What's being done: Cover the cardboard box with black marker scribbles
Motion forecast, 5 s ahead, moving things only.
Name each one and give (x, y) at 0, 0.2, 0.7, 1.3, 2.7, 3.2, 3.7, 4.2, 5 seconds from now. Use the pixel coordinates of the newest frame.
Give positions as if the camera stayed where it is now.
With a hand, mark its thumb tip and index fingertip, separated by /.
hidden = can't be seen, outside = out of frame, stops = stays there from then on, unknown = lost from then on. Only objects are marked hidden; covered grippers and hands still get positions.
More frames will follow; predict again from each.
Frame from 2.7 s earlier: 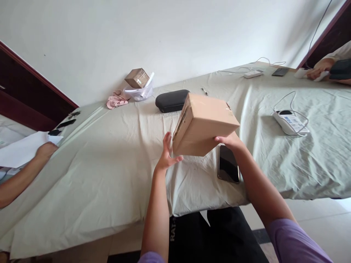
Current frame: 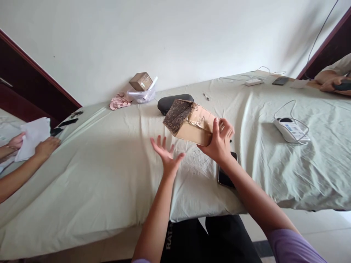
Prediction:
scribbled cardboard box: (191, 122) (181, 136) (174, 129) (188, 127) (193, 134) stops
left hand: (183, 152)/(151, 137) (185, 148)/(166, 136) (175, 143)/(157, 140) (186, 142)/(161, 124) (183, 144)/(175, 131) (181, 143)/(174, 131) stops
right hand: (198, 142)/(215, 118) (189, 150)/(193, 133) (182, 164)/(185, 144) (196, 145)/(204, 125) (216, 137)/(216, 134) (214, 135)/(214, 136) (212, 135)/(214, 133) (213, 135)/(218, 137) (223, 137)/(224, 129)

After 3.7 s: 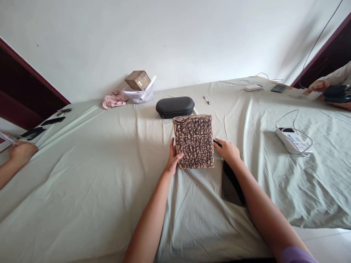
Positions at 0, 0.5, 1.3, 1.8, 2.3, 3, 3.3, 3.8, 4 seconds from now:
black marker: (219, 144) (222, 145) (226, 145) (243, 127) (209, 139) (201, 147) (201, 145) (241, 137) (240, 136)
right hand: (214, 143)/(216, 140) (215, 142)/(219, 144) (225, 145)/(226, 137) (226, 131)/(233, 127) (190, 131)/(191, 133) (186, 144)/(187, 147) (185, 139)/(186, 143) (243, 135)/(237, 128) (238, 139)/(238, 130)

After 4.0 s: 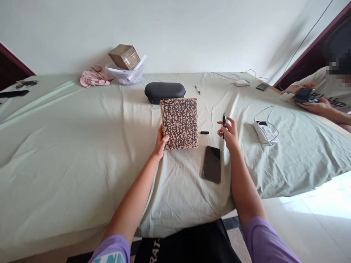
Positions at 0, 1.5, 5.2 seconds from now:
black marker: (224, 125) (210, 134) (208, 139)
black smartphone: (212, 164) (212, 164) (159, 145)
right hand: (222, 128)/(223, 120) (212, 136)/(210, 133) (170, 132)/(150, 134)

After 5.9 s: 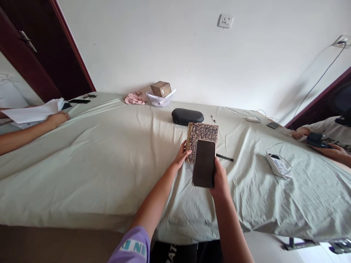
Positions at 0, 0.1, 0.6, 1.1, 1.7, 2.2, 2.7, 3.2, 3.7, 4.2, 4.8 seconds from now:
scribbled cardboard box: (202, 140) (201, 144) (201, 145) (201, 144) (200, 144) (200, 144) (196, 137) (199, 142) (204, 151) (200, 142) (205, 142)
black smartphone: hidden hidden (229, 176) (235, 169) (251, 180) stops
left hand: (191, 150)/(187, 140) (191, 150)/(187, 141) (190, 150)/(187, 141) (189, 150)/(187, 141) (189, 150)/(187, 141) (189, 150)/(184, 140) (192, 153)/(187, 141) (189, 156)/(177, 134) (187, 159)/(184, 139) (180, 144)/(172, 134) (190, 156)/(180, 136)
right hand: (214, 156)/(205, 158) (224, 164)/(217, 170) (232, 176)/(231, 186) (231, 166)/(229, 163) (218, 158)/(216, 156) (219, 157)/(218, 154) (207, 152)/(208, 137) (218, 151)/(221, 135) (228, 142)/(213, 143) (223, 149)/(218, 137) (218, 151)/(218, 135)

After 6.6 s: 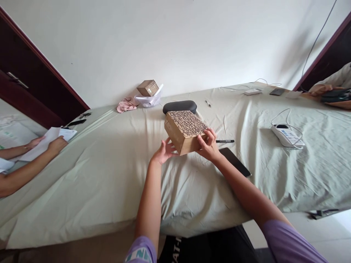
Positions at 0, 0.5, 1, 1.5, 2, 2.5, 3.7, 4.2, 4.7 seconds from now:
scribbled cardboard box: (186, 131) (180, 132) (196, 136) (196, 136) (196, 135) (193, 134) hidden (192, 134) (192, 134)
black marker: (224, 141) (224, 141) (219, 141) (220, 141) (228, 125) (215, 133) (222, 130) (227, 132) (223, 140)
left hand: (162, 138)/(175, 134) (176, 148)/(163, 129) (188, 156)/(179, 133) (187, 156)/(182, 134) (186, 149)/(180, 134) (185, 146)/(180, 133) unknown
right hand: (193, 148)/(192, 134) (208, 136)/(206, 128) (218, 142)/(216, 142) (215, 141)/(219, 145) (225, 125)/(225, 117) (208, 122)/(204, 121) (219, 121)/(218, 123) (231, 128)/(225, 126) (226, 143)/(220, 140)

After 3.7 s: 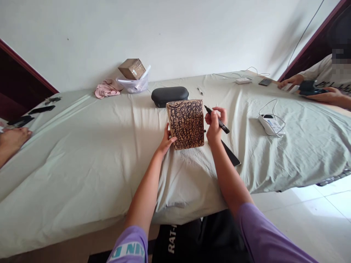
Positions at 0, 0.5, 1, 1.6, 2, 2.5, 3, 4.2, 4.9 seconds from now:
black marker: (217, 120) (220, 122) (214, 130) (210, 131) (208, 132) (212, 130) (220, 123) (222, 126) (219, 129)
black marker cap: (205, 131) (205, 131) (205, 131) (205, 131) (207, 131) (208, 126) (222, 130) stops
right hand: (214, 111)/(212, 112) (224, 118)/(218, 116) (217, 132)/(211, 129) (211, 133)/(207, 130) (204, 135)/(203, 128) (203, 129)/(199, 127) (222, 118)/(220, 118) (234, 112)/(221, 125) (225, 115)/(218, 121)

